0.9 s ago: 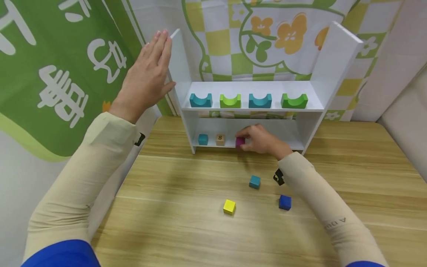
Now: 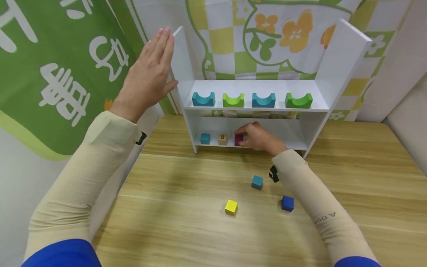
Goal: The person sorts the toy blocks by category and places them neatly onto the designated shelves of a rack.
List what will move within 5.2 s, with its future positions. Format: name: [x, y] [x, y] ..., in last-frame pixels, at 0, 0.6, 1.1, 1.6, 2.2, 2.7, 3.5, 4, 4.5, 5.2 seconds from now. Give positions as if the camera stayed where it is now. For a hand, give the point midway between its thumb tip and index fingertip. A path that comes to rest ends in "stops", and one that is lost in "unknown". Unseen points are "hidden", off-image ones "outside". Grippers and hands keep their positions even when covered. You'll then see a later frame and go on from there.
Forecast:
teal cube block: [257, 182] [257, 182] [257, 182] [258, 182] [258, 167] [259, 149] [255, 140] stops
right hand: [230, 139] [239, 151] [248, 176] [249, 182] [251, 165] [251, 147] [247, 140] [249, 139] [264, 161] [277, 200]

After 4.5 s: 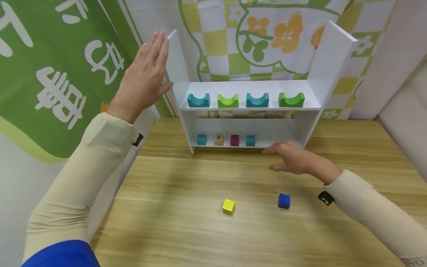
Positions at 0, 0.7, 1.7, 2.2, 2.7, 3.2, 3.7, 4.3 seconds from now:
dark blue cube block: [284, 201] [284, 201] [268, 160] [267, 143] stops
right hand: [259, 160] [273, 197] [260, 159] [259, 142] [257, 139] [257, 140] [253, 141] [235, 179]

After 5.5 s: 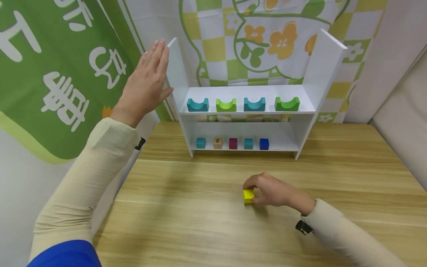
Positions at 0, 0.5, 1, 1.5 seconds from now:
yellow cube block: [248, 197] [278, 166] [281, 146] [282, 144]
right hand: [241, 193] [271, 164] [273, 145] [274, 143]

